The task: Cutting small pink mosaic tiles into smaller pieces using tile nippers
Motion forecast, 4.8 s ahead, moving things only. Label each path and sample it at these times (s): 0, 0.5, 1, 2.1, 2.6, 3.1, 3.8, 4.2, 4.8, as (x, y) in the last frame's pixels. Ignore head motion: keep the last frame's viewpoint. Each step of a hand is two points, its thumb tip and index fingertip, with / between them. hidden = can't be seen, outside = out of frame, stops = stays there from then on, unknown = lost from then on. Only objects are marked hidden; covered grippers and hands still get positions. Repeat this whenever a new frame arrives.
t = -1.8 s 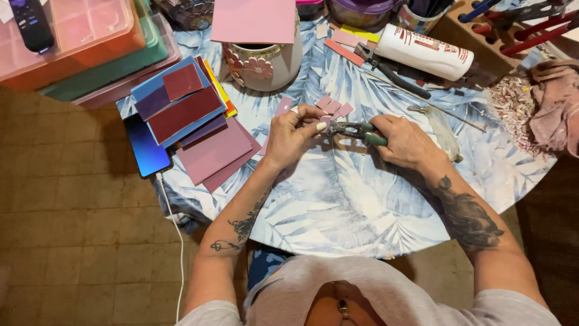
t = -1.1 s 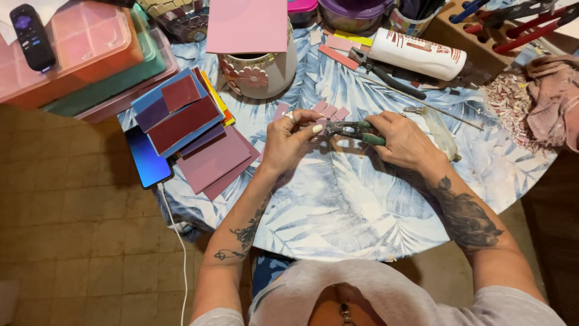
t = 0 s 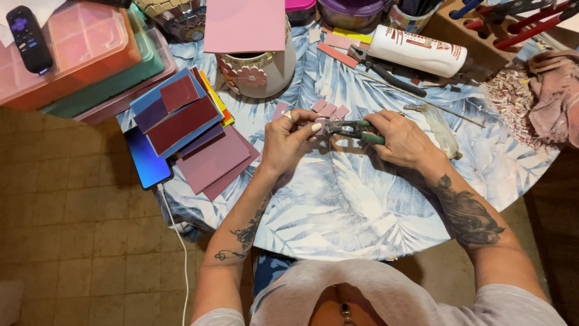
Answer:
right hand: (365, 136)/(365, 121) (367, 136)/(368, 125) (364, 140)/(363, 121) (368, 141)/(374, 135) (364, 138)/(363, 125) (367, 137)/(366, 121) (367, 137)/(367, 124) (370, 140)/(372, 131) (365, 137)/(365, 122)

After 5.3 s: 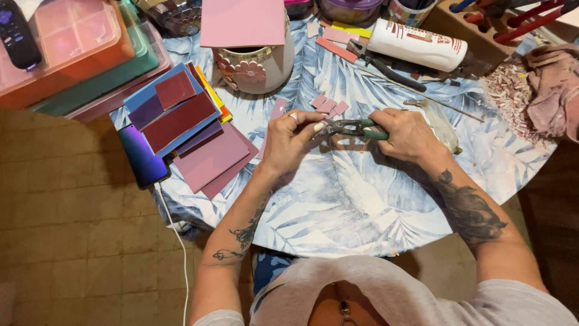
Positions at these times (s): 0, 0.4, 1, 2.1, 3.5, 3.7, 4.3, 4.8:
left hand: (321, 127)/(324, 118) (318, 123)/(320, 110) (321, 128)/(323, 119) (315, 124)/(320, 116) (317, 117)/(313, 111) (315, 115)/(311, 110) (318, 117)/(313, 109) (318, 117)/(316, 112)
right hand: (372, 133)/(377, 126) (367, 134)/(365, 114) (369, 133)/(366, 115) (366, 133)/(365, 115) (368, 140)/(366, 123) (368, 136)/(372, 127) (369, 135)/(363, 113) (369, 136)/(372, 124)

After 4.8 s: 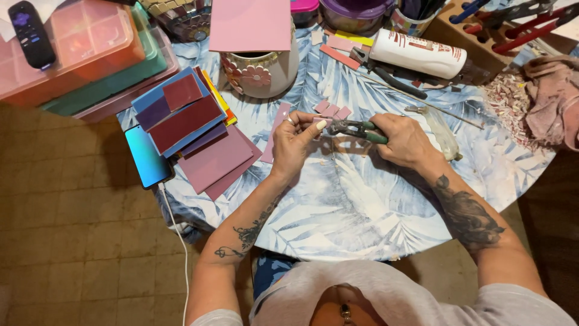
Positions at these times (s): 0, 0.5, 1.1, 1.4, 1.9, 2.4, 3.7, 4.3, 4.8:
left hand: (323, 122)/(321, 117) (326, 122)/(321, 113) (327, 126)/(323, 117) (327, 123)/(325, 113) (325, 126)/(324, 116) (327, 127)/(327, 115) (321, 126)/(325, 115) (322, 127)/(319, 135) (323, 125)/(323, 137)
right hand: (372, 141)/(375, 130) (370, 138)/(367, 119) (375, 139)/(379, 132) (370, 137)/(369, 120) (370, 137)/(370, 124) (370, 142)/(366, 121) (370, 140)/(368, 124) (373, 145)/(367, 130) (374, 144)/(370, 126)

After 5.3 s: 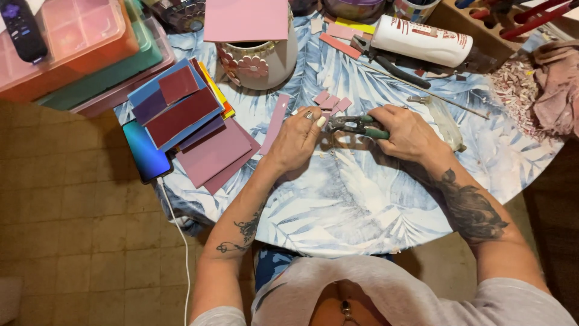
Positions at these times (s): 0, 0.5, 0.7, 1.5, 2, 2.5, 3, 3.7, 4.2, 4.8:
green-handled tile nippers: (357, 125) (358, 125) (358, 124) (357, 126) (355, 123) (356, 124) (356, 125) (376, 92) (364, 113) (357, 121)
left hand: (321, 120)/(318, 130) (320, 120)/(317, 129) (321, 120)/(317, 130) (324, 120)/(322, 128) (320, 118)/(318, 127) (322, 120)/(320, 127) (320, 121)/(317, 128) (320, 112)/(325, 119) (319, 111)/(322, 110) (319, 113)/(322, 118)
right hand: (372, 134)/(371, 118) (372, 136)/(370, 115) (372, 136)/(368, 113) (369, 133)/(373, 122) (367, 131)/(368, 114) (367, 131)/(370, 118) (366, 129)/(376, 123) (368, 114)/(370, 130) (376, 123)/(376, 104) (372, 134)/(365, 113)

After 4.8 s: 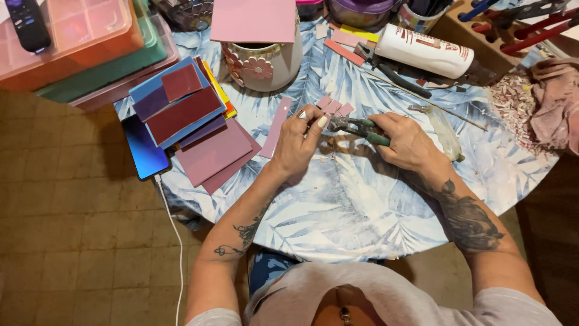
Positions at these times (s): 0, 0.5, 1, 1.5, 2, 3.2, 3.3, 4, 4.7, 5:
right hand: (373, 141)/(367, 120) (372, 140)/(370, 126) (374, 141)/(380, 133) (373, 143)/(370, 120) (369, 141)/(371, 127) (370, 138)/(371, 121) (370, 140)/(370, 119) (368, 141)/(369, 123) (369, 140)/(369, 127) (368, 139)/(373, 131)

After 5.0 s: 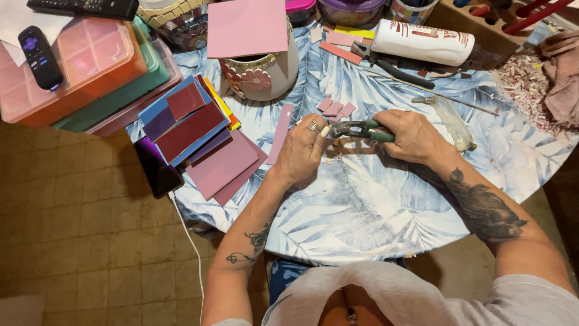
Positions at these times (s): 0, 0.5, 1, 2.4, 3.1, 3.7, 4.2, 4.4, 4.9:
small pink tile piece: (328, 129) (322, 126) (320, 126) (320, 122) (326, 123) (319, 120) (323, 121) stops
left hand: (326, 128)/(324, 136) (316, 123)/(319, 136) (312, 123)/(316, 137) (312, 121)/(318, 134) (323, 127)/(328, 139) (316, 118)/(320, 130) (320, 121)/(319, 136) stops
right hand: (372, 137)/(377, 128) (366, 146)/(362, 122) (364, 145)/(358, 123) (373, 141)/(365, 119) (368, 142)/(360, 121) (371, 138)/(365, 116) (372, 143)/(363, 119) (373, 144)/(363, 119) (371, 139)/(370, 130)

